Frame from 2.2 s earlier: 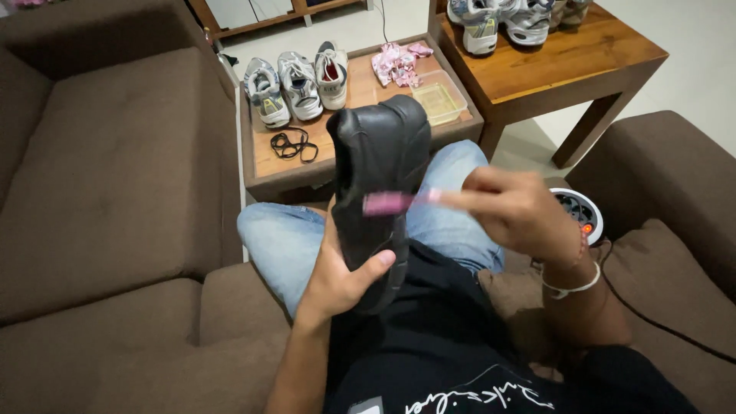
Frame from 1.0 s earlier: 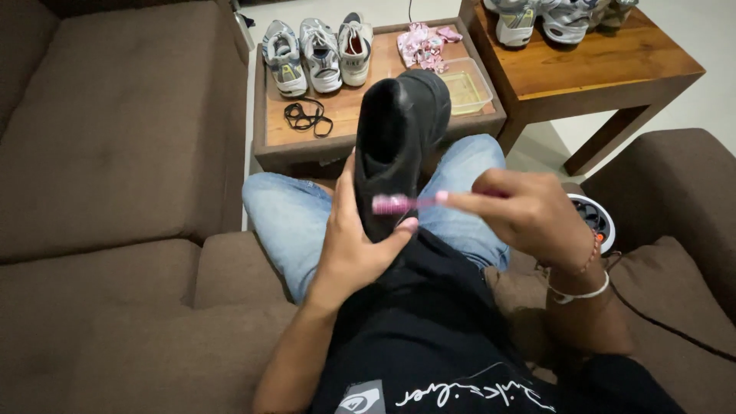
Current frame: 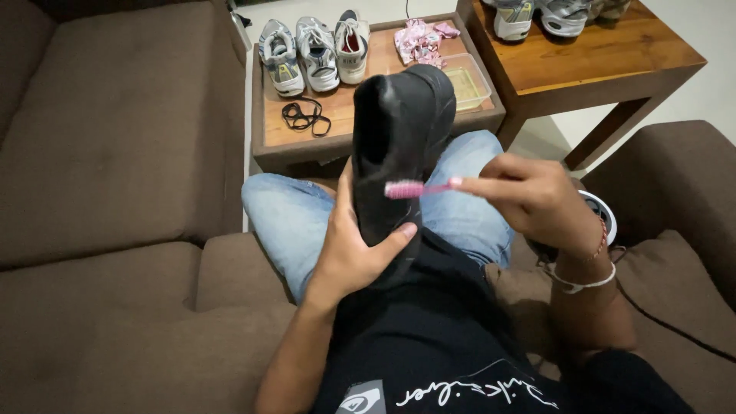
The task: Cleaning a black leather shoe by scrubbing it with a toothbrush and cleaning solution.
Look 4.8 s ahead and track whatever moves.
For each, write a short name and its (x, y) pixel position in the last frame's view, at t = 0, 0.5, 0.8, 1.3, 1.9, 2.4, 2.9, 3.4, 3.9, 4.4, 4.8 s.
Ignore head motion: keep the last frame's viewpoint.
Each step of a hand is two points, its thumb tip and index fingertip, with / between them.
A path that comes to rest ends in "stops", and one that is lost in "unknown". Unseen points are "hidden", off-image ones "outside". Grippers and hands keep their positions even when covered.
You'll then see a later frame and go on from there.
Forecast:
black leather shoe: (393, 163) (395, 154) (366, 154) (374, 183) (390, 191) (388, 188) (360, 161) (379, 185) (398, 152) (360, 186) (381, 187)
pink toothbrush: (443, 186) (473, 138) (454, 157) (433, 173) (452, 172) (451, 188) (443, 181) (435, 169) (439, 159) (418, 189) (431, 203)
left hand: (412, 229)/(356, 148) (410, 230)/(354, 148) (394, 204)/(319, 161) (377, 183)/(327, 166) (368, 184)/(344, 167) (376, 191)/(344, 169) (392, 222)/(356, 166) (374, 223)/(369, 176) (385, 153)/(398, 139) (336, 188)/(355, 173) (352, 194)/(366, 162)
right hand: (481, 178)/(457, 181) (496, 163)/(482, 142) (475, 175)/(460, 163) (464, 175)/(440, 169) (493, 174)/(465, 171) (487, 189)/(464, 183) (474, 179)/(451, 179) (477, 172)/(444, 169) (475, 164)/(448, 155) (462, 180)/(430, 184) (472, 195)/(439, 198)

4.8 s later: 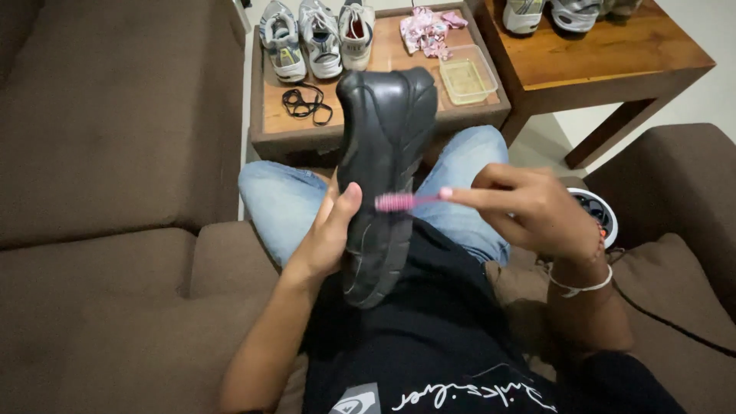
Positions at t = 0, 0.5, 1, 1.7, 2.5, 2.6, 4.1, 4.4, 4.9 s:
black leather shoe: (383, 181) (386, 186) (389, 181) (397, 153) (436, 108) (439, 104) (456, 96) (440, 96) (436, 110)
pink toothbrush: (434, 198) (434, 181) (433, 217) (454, 184) (502, 154) (493, 179) (504, 135) (486, 151) (463, 208)
left hand: (354, 186)/(368, 154) (353, 187)/(386, 161) (348, 177)/(362, 150) (367, 150)/(425, 116) (392, 63)/(436, 43) (401, 60)/(447, 45) (431, 71)/(407, 41) (407, 65)/(395, 50) (382, 47)/(465, 43)
right hand: (476, 191)/(442, 194) (470, 182)/(440, 179) (475, 209)/(445, 210) (490, 193)/(467, 181) (554, 158)/(521, 155) (537, 182)/(511, 179) (537, 152)/(525, 135) (524, 162)/(505, 150) (510, 203)/(483, 207)

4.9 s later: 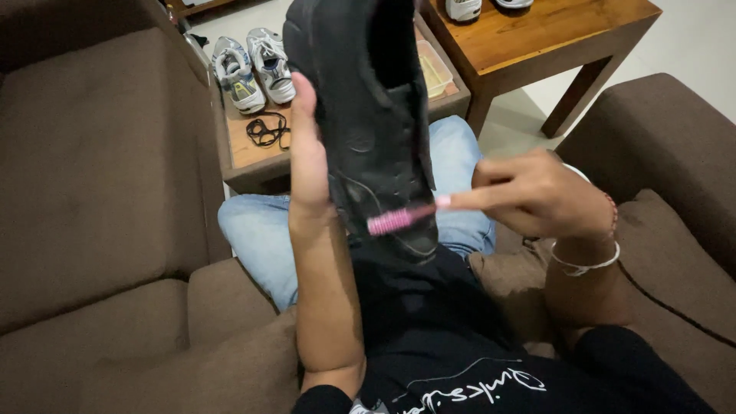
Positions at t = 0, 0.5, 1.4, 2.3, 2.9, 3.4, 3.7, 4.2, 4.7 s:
black leather shoe: (370, 124) (353, 129) (345, 129) (353, 146) (367, 141) (370, 130) (376, 123) (384, 120) (387, 120)
pink toothbrush: (429, 209) (436, 216) (445, 217) (472, 170) (454, 194) (435, 208) (434, 205) (453, 158) (429, 211)
left hand: (300, 75)/(384, 53) (270, 76)/(336, 38) (251, 91)/(309, 53) (264, 90)/(313, 44) (298, 92)/(342, 56) (308, 96)/(337, 65) (319, 94)/(381, 64) (339, 99)/(376, 77) (343, 102)/(371, 71)
right hand: (476, 196)/(446, 206) (475, 203)/(449, 211) (487, 205)/(460, 211) (496, 173)/(481, 163) (492, 178)/(467, 187) (474, 200)/(447, 202) (475, 197)/(450, 199) (483, 157)/(466, 151) (471, 196)/(442, 203)

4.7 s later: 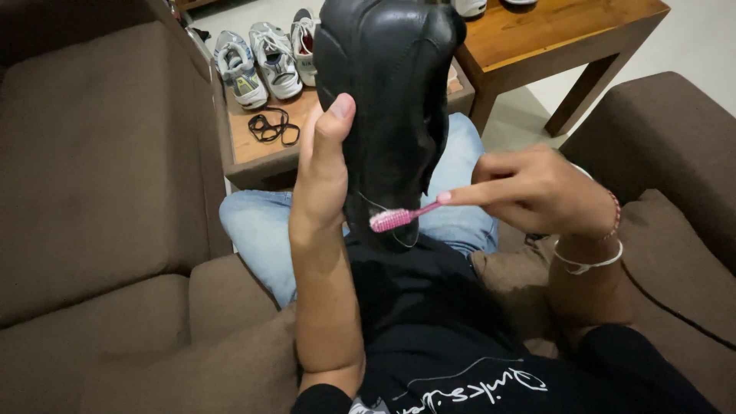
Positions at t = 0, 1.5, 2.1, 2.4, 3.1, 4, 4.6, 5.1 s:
black leather shoe: (389, 115) (391, 140) (332, 210) (345, 204) (337, 217) (364, 214) (361, 214) (358, 211)
pink toothbrush: (430, 207) (429, 177) (383, 204) (399, 191) (398, 190) (409, 206) (409, 210) (404, 202)
left hand: (345, 97)/(373, 65) (376, 123)/(365, 64) (297, 189)/(276, 140) (310, 170)/(287, 131) (259, 192)/(288, 162) (327, 190)/(314, 151) (319, 188)/(312, 150) (307, 184)/(300, 150)
right hand: (472, 192)/(443, 200) (468, 171)/(441, 169) (430, 183)/(396, 198) (438, 179)/(407, 189) (442, 178)/(412, 184) (452, 194)/(419, 197) (450, 201)/(418, 201) (446, 193)/(413, 199)

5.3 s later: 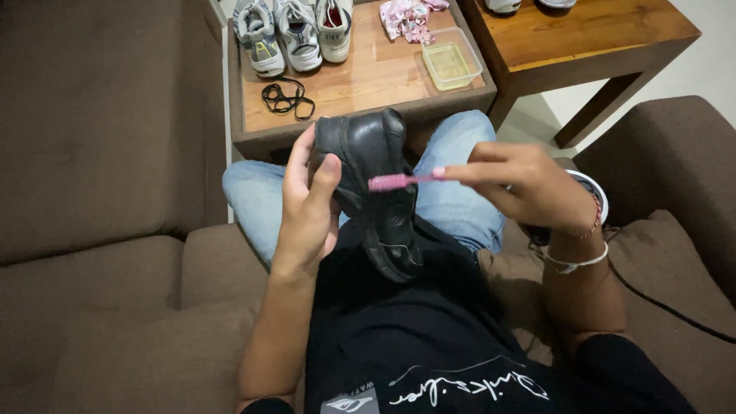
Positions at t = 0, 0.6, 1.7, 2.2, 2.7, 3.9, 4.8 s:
black leather shoe: (377, 192) (369, 180) (372, 157) (371, 158) (378, 160) (351, 159) (377, 154)
pink toothbrush: (427, 178) (414, 152) (437, 136) (426, 163) (432, 161) (409, 181) (437, 158)
left hand: (329, 156)/(322, 122) (330, 166)/(311, 115) (385, 192)/(345, 128) (382, 193)/(341, 127) (354, 170)/(347, 128) (315, 147)/(330, 124) (356, 178)/(331, 121)
right hand: (465, 176)/(434, 174) (405, 201)/(408, 176) (479, 141)/(446, 136) (475, 156)/(440, 160) (474, 158)/(446, 162) (448, 174)/(419, 177) (471, 157)/(445, 158)

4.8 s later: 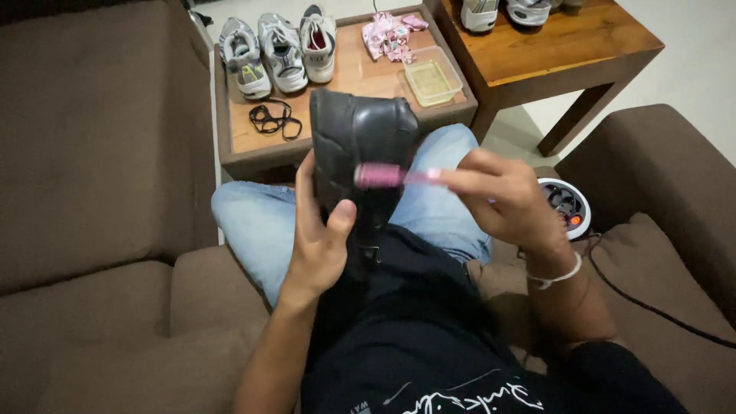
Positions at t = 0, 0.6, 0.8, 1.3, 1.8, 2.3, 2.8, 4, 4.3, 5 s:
black leather shoe: (361, 175) (352, 171) (339, 168) (309, 184) (308, 188) (314, 186) (314, 187) (302, 186) (307, 191) (321, 198)
pink toothbrush: (419, 177) (422, 169) (404, 196) (392, 194) (400, 235) (398, 234) (399, 203) (403, 221) (402, 217) (396, 205)
left hand: (341, 200)/(315, 145) (348, 201)/(311, 145) (346, 200)/(297, 145) (244, 188)/(273, 157) (258, 184)/(295, 159) (277, 188)/(285, 154) (275, 186)/(283, 152) (247, 185)/(276, 150) (242, 175)/(278, 147) (268, 173)/(307, 156)
right hand: (452, 175)/(427, 177) (456, 169)/(430, 165) (439, 190)/(411, 191) (432, 189)/(402, 190) (440, 216)/(406, 229) (440, 209)/(407, 229) (435, 194)/(403, 200) (438, 215)/(411, 213) (441, 209)/(411, 211) (432, 198)/(406, 202)

